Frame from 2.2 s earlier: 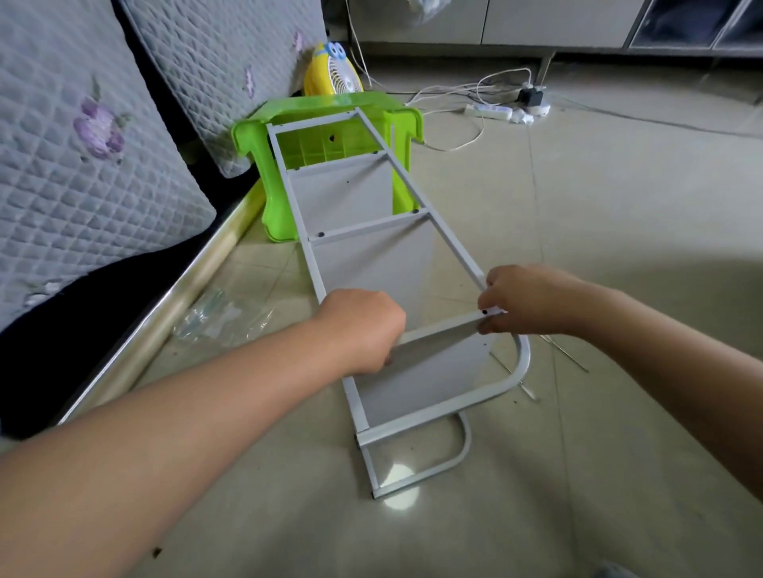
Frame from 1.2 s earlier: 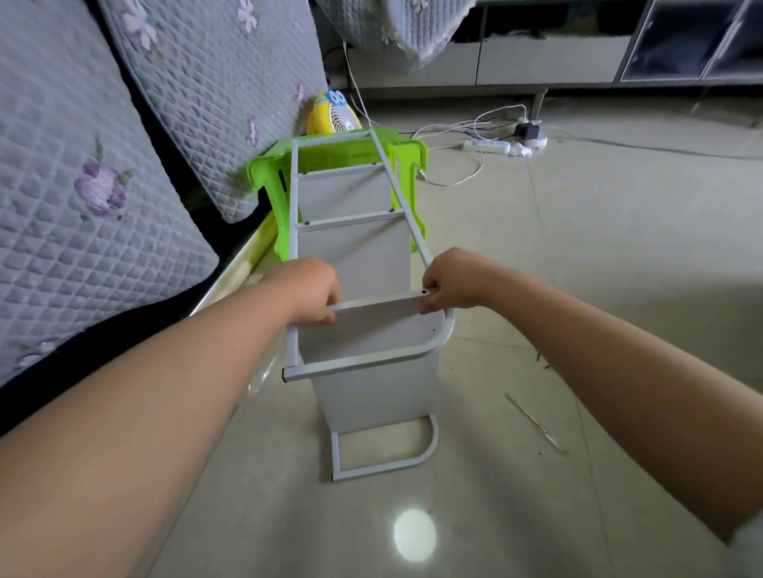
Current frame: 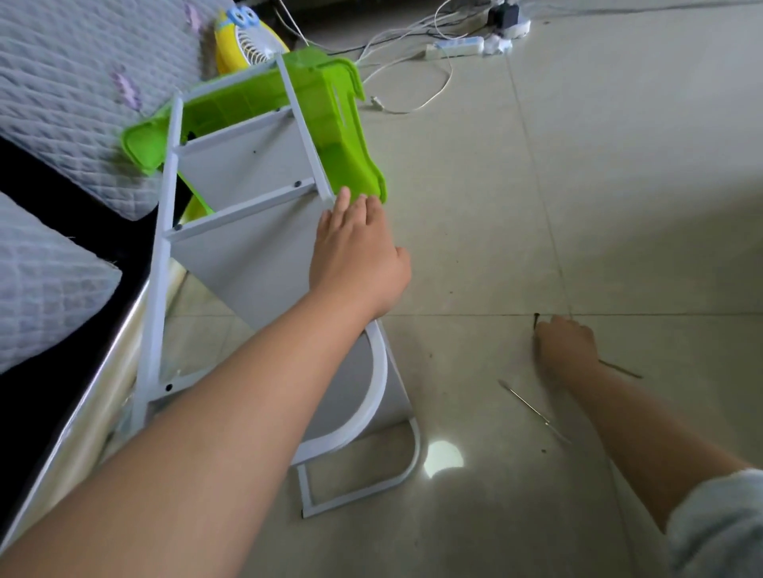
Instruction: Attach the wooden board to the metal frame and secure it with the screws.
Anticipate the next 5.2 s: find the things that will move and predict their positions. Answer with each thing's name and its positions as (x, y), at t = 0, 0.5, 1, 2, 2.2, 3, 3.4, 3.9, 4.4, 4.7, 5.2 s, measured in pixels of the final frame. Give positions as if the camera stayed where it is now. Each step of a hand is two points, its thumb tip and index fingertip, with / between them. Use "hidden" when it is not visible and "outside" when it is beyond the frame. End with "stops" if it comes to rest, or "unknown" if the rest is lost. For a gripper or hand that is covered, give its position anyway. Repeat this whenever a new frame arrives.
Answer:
grey metal shelf frame with boards: (262, 286) (270, 307) (248, 342) (233, 340) (235, 332) (236, 335) (234, 335) (237, 333) (238, 335) (234, 336) (227, 335)
black screw: (536, 335) (533, 320) (351, 304) (310, 347) (310, 347) (334, 319) (322, 334) (335, 331) stops
left hand: (386, 238)/(365, 182) (393, 216)/(381, 214) (200, 381)/(211, 360) (230, 362)/(238, 336) (267, 350)/(273, 340) (241, 357)/(239, 305) (222, 351)/(213, 290) (227, 354)/(172, 301) (228, 353)/(175, 302) (226, 356)/(177, 303) (301, 336)/(266, 268)
right hand: (548, 332)/(544, 325) (546, 320)/(542, 317) (372, 294)/(362, 308) (323, 322)/(325, 316) (325, 325)/(325, 319) (371, 310)/(356, 321) (321, 301)/(327, 309) (334, 310)/(333, 314) (315, 319)/(343, 325) (293, 318)/(349, 327) (467, 328)/(497, 351)

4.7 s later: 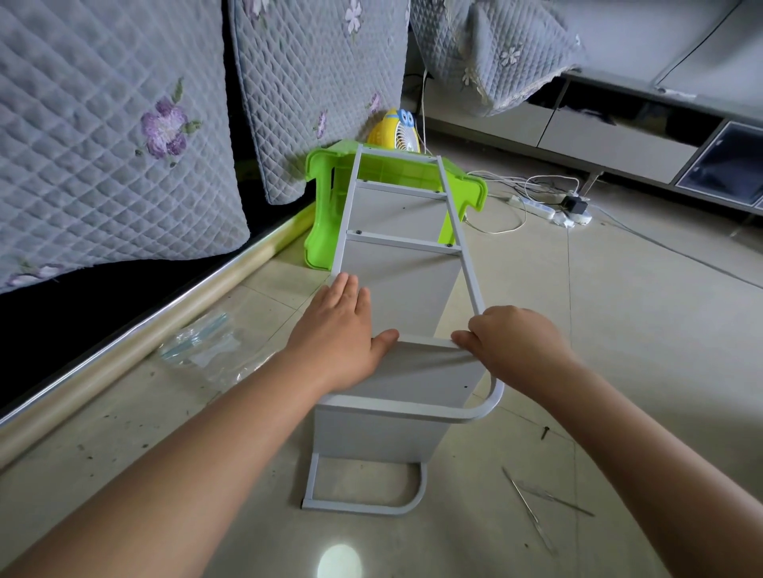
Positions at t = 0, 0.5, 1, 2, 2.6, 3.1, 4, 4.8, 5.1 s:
clear-handled screwdriver: (528, 509) (528, 509) (529, 518) (549, 308) (542, 306) (519, 300) (519, 296) (505, 307) (522, 300)
left hand: (390, 326)/(361, 277) (464, 336)/(442, 285) (487, 373)/(467, 314) (459, 405)/(437, 315) (465, 405)/(441, 315) (463, 405)/(441, 315) (466, 399)/(430, 304) (463, 402)/(427, 307) (468, 406)/(430, 311)
right hand: (448, 324)/(483, 347) (527, 399)/(544, 427) (545, 548)/(539, 542) (569, 262)/(553, 270) (551, 271)/(542, 275) (505, 248)/(510, 256) (507, 263)/(518, 268) (505, 276)/(494, 271) (500, 243)/(545, 264)

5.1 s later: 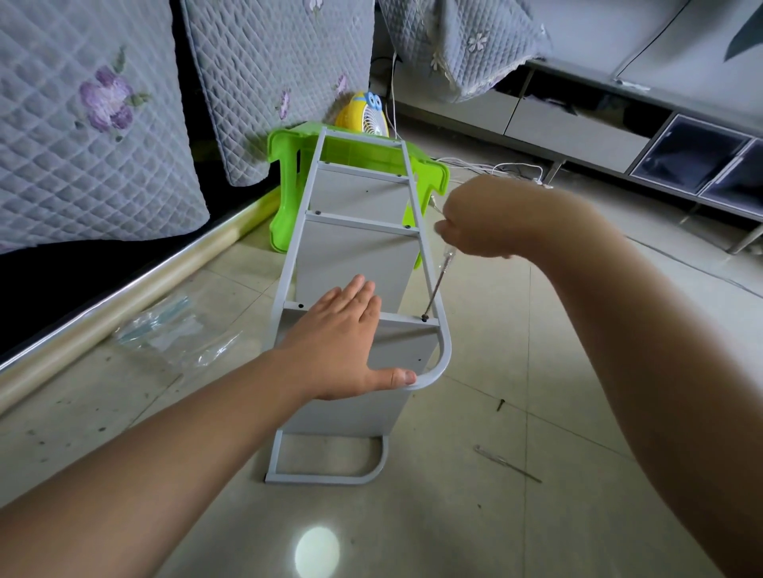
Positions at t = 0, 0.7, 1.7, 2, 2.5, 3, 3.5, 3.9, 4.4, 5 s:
clear-handled screwdriver: (447, 265) (445, 264) (445, 279) (441, 282) (443, 285) (447, 279) (457, 277) (454, 273) (447, 275) (431, 282)
right hand: (438, 217)/(475, 234) (430, 230)/(458, 247) (434, 244)/(450, 239) (427, 258)/(433, 248) (442, 252)/(450, 245) (449, 250)/(472, 268) (473, 250)/(474, 261) (462, 244)/(480, 277) (453, 252)/(455, 248) (420, 243)/(437, 261)

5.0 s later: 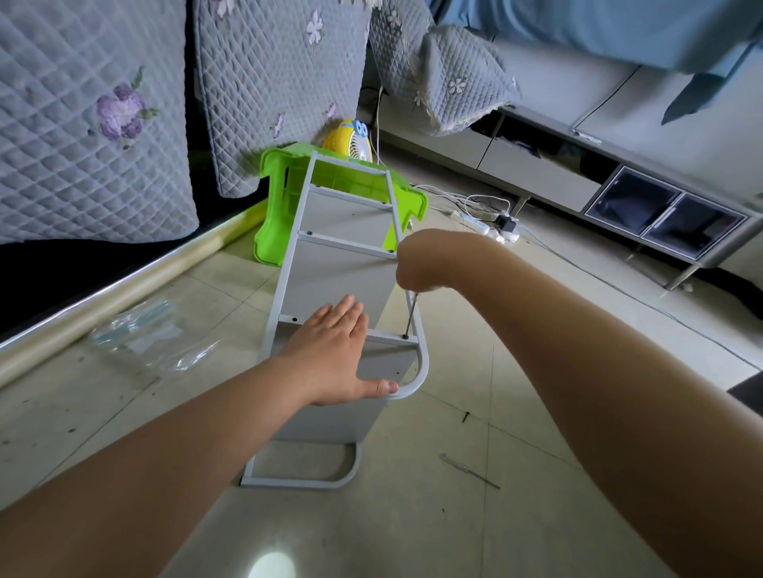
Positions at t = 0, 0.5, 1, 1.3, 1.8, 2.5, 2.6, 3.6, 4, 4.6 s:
clear-handled screwdriver: (415, 297) (428, 287) (429, 294) (428, 290) (435, 297) (423, 309) (425, 307) (426, 316) (421, 312) (445, 303)
left hand: (394, 381)/(367, 303) (397, 377)/(368, 299) (394, 382)/(365, 303) (393, 379)/(365, 301) (394, 385)/(365, 307) (384, 352)/(354, 333) (348, 330)/(332, 331) (350, 335)/(331, 320) (352, 392)/(349, 305) (369, 388)/(350, 309)
right hand: (407, 264)/(421, 279) (415, 259)/(436, 264) (435, 272)/(440, 263) (431, 264)/(434, 257) (450, 271)/(465, 294) (432, 283)/(430, 289) (437, 283)/(435, 290) (422, 303)/(439, 299) (417, 291)/(443, 299) (444, 294)/(456, 317)

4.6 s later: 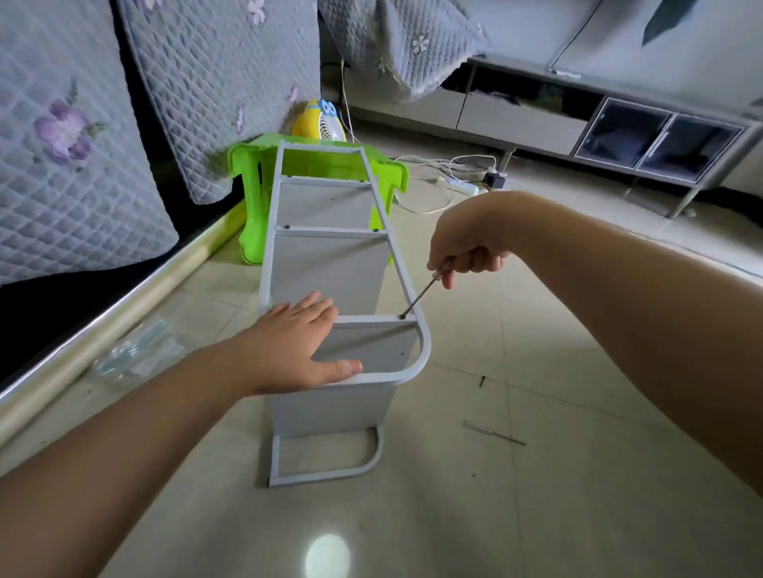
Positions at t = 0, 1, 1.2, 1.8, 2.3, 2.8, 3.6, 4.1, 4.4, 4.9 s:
grey metal shelf frame with boards: (331, 301) (345, 284) (348, 282) (348, 281) (347, 295) (330, 304) stops
black screw: (482, 381) (482, 381) (479, 369) (470, 326) (460, 280) (326, 286) (330, 313) (304, 320) stops
clear-handled screwdriver: (436, 277) (442, 441) (445, 447) stops
left hand: (370, 374)/(343, 298) (453, 301)/(435, 269) (452, 303)/(436, 270) (444, 305)/(437, 270) (427, 296)/(420, 261) (284, 327)/(290, 312) (301, 334)/(302, 291) (301, 353)/(291, 288) stops
right hand: (435, 268)/(449, 289) (448, 434)/(456, 434) (476, 382)/(481, 384) (480, 381)/(480, 378) (470, 275)/(462, 272) (337, 278)/(328, 277) (332, 300)/(326, 299) (309, 312)/(303, 311) (311, 316)/(304, 318) (311, 322)/(303, 323)

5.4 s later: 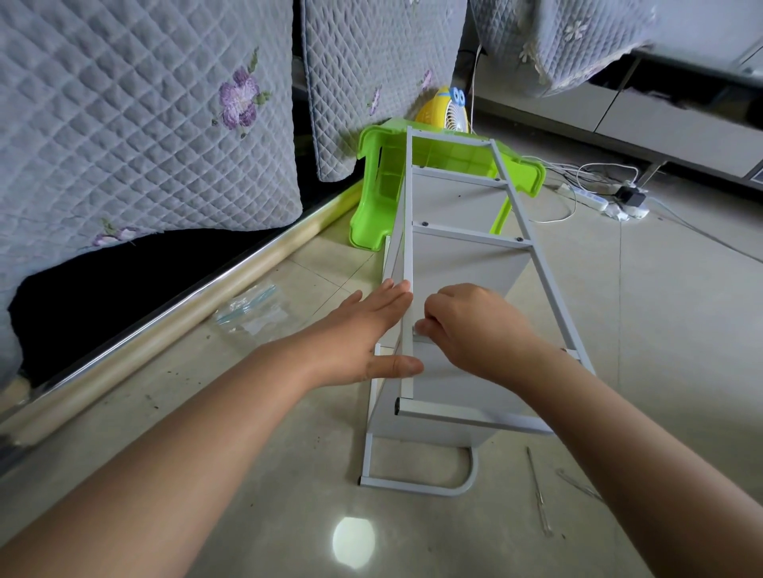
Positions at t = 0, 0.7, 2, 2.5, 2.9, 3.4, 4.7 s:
grey metal shelf frame with boards: (461, 318) (475, 316) (495, 324) (481, 320) (472, 321) stops
clear-handled screwdriver: (538, 492) (538, 492) (666, 280) (513, 267) (487, 270) (476, 267) (469, 262)
left hand: (423, 364)/(418, 285) (530, 376)/(504, 289) (535, 356)/(517, 276) (425, 397)/(421, 286) (431, 400)/(421, 287) (432, 403)/(421, 290) (423, 399)/(415, 281)
right hand: (405, 307)/(417, 304) (648, 306)/(642, 357) (732, 278)/(716, 273) (572, 229)/(545, 223) (532, 229)/(503, 229) (484, 228)/(482, 232) (478, 230)/(484, 238)

